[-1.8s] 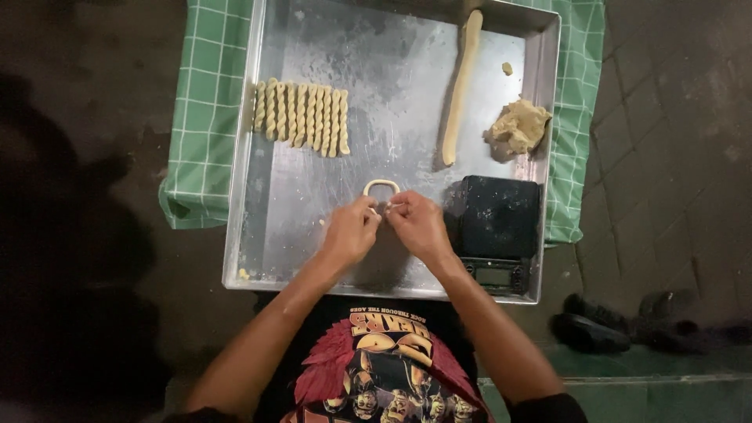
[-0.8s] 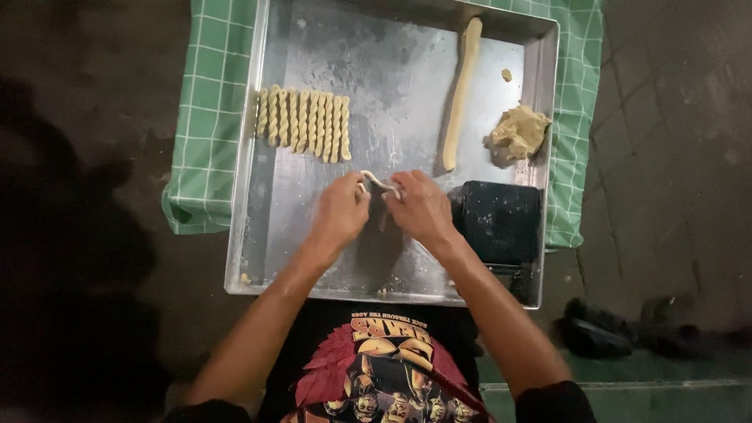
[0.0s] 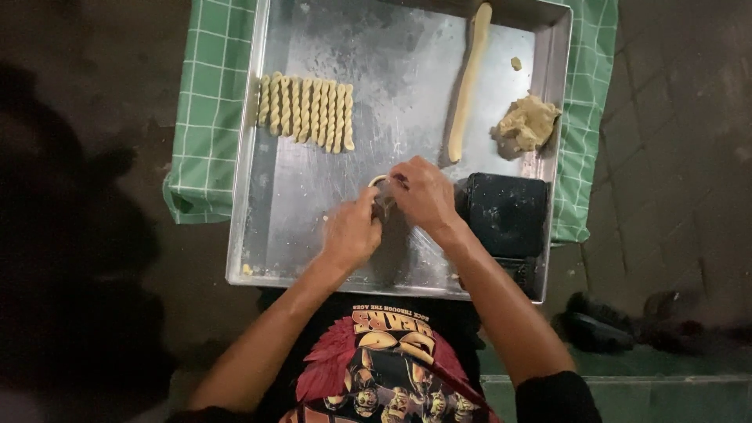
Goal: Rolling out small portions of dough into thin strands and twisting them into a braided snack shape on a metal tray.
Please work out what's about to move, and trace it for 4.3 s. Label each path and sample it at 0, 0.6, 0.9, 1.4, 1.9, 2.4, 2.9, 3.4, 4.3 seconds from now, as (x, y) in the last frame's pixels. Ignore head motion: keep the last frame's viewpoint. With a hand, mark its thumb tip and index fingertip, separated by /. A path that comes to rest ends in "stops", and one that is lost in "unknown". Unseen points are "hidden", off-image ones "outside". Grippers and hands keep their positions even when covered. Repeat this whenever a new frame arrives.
left hand: (374, 220)/(372, 193) (379, 228)/(381, 199) (378, 226)/(382, 201) (378, 193)/(376, 181) (377, 181)/(378, 164) (383, 205)/(379, 193) (385, 209)/(382, 208) (393, 206)/(392, 215) (371, 199)/(368, 202)
right hand: (392, 180)/(393, 176) (391, 174)/(392, 166) (393, 169)/(392, 157) (406, 180)/(400, 171) (402, 183)/(399, 172) (395, 219)/(394, 204) (400, 221)/(400, 214) (407, 199)/(404, 191) (389, 173)/(388, 166)

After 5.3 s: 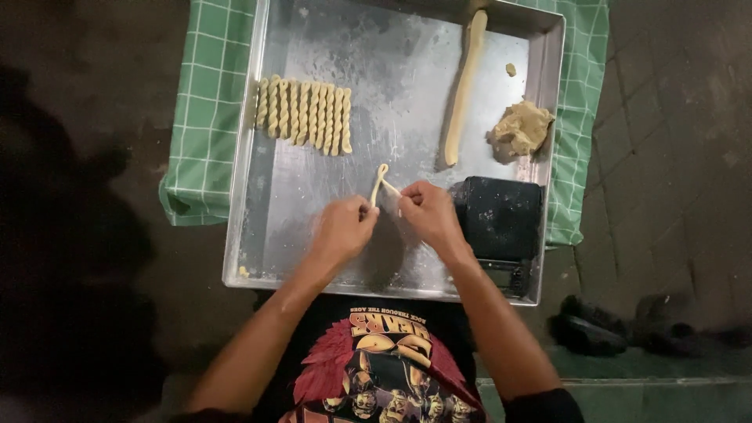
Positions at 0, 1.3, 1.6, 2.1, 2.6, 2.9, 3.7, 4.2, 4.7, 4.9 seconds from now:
left hand: (375, 210)/(368, 212) (371, 212)/(365, 211) (381, 214)/(378, 209) (386, 207)/(381, 219) (377, 209)/(376, 208) (378, 216)/(375, 212) (384, 218)/(383, 228) (386, 222)/(383, 221) stops
right hand: (404, 200)/(404, 196) (395, 207)/(395, 196) (399, 207)/(403, 194) (395, 208)/(392, 198) (391, 222)/(387, 198) (393, 217)/(396, 199) (397, 225)/(396, 208) (396, 223)/(399, 207) (396, 223)/(398, 208) (402, 223)/(399, 207)

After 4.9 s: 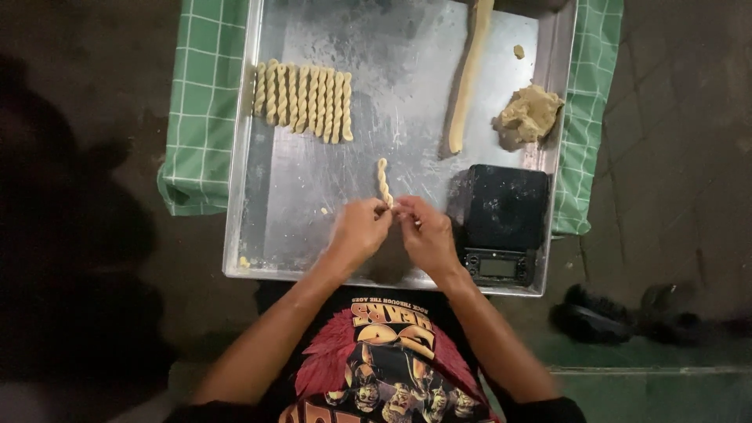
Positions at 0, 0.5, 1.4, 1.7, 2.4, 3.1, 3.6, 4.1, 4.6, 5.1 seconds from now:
left hand: (389, 213)/(386, 211) (386, 221)/(381, 217) (386, 224)/(376, 225) (385, 224)/(381, 221) (384, 219)/(379, 212) (372, 178)/(388, 160) (370, 188)/(385, 165) (367, 166)/(382, 158) (366, 168)/(379, 163) (380, 168)/(375, 160)
right hand: (404, 213)/(400, 198) (371, 163)/(382, 160) (379, 168)/(385, 164) (389, 164)/(386, 158) (392, 172)/(399, 163) (391, 207)/(396, 204) (391, 212)/(395, 206) (392, 204)/(396, 204) (400, 202)/(401, 205) (402, 203)/(406, 198)

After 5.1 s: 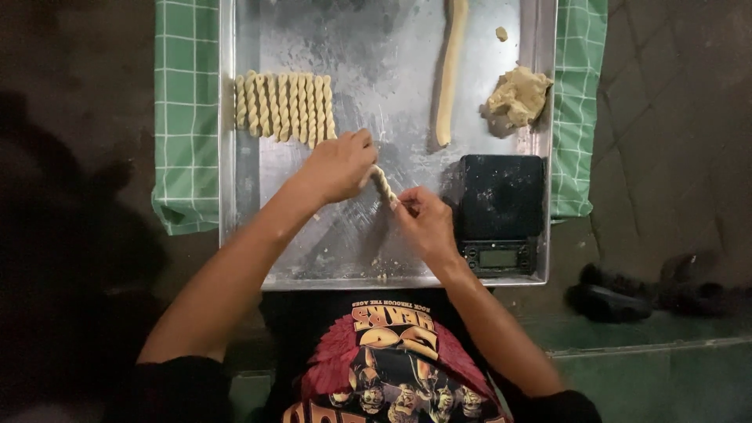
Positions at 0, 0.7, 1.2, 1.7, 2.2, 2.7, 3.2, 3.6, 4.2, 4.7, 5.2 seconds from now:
thin dough strand: (383, 183) (388, 185) (391, 187) (394, 193) (393, 196) (382, 187) (390, 193) (411, 193) (359, 129) (337, 95) (337, 99)
left hand: (370, 171)/(364, 163) (385, 170)/(381, 165) (396, 181)/(382, 163) (400, 199)/(387, 155) (400, 201)/(385, 159) (364, 178)/(349, 160) (378, 199)/(364, 179) (403, 209)/(398, 196) (355, 154)/(347, 134) (339, 125)/(331, 112) (341, 137)/(335, 134)
right hand: (396, 203)/(400, 198) (400, 208)/(402, 199) (403, 210)/(400, 199) (412, 231)/(412, 209) (412, 245)/(405, 216) (409, 195)/(408, 180) (385, 174)/(384, 156) (422, 191)/(424, 180) (369, 109)/(368, 102) (341, 77)/(343, 74) (337, 71)/(336, 66)

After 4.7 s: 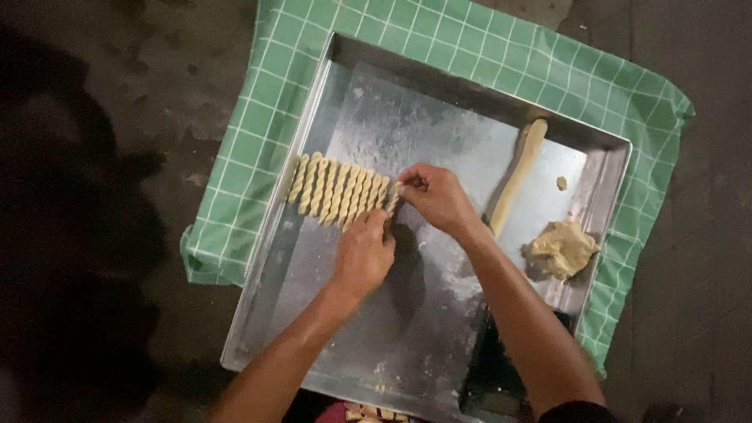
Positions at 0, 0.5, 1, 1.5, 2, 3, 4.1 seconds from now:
left hand: (387, 235)/(383, 221) (385, 246)/(380, 241) (387, 250)/(379, 243) (393, 255)/(383, 251) (468, 276)/(482, 257) (484, 262)/(500, 251) (486, 269)/(493, 259)
right hand: (402, 189)/(404, 184) (401, 184)/(401, 178) (401, 183)/(402, 180) (474, 252)/(486, 241) (493, 266)/(500, 256) (500, 279)/(502, 268) (513, 299)/(518, 295)

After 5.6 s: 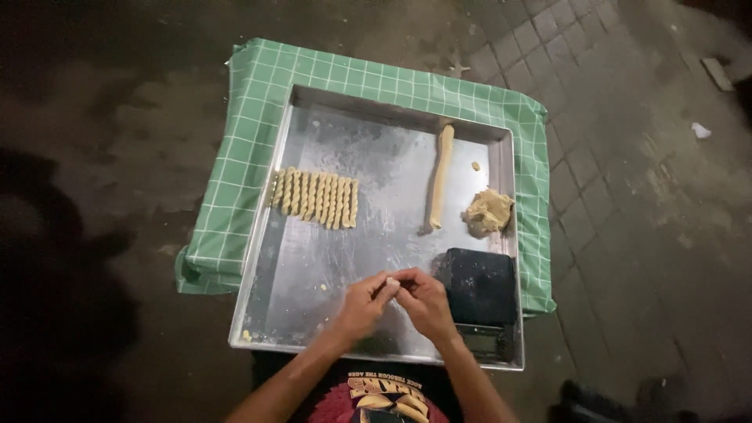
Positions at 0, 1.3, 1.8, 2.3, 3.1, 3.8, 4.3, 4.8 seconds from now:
left hand: (396, 287)/(398, 280) (391, 287)/(398, 283) (383, 281)/(392, 286) (388, 288)/(401, 283) (386, 286)/(395, 298) (386, 283)/(400, 294) (387, 286)/(394, 276) (386, 284)/(397, 285)

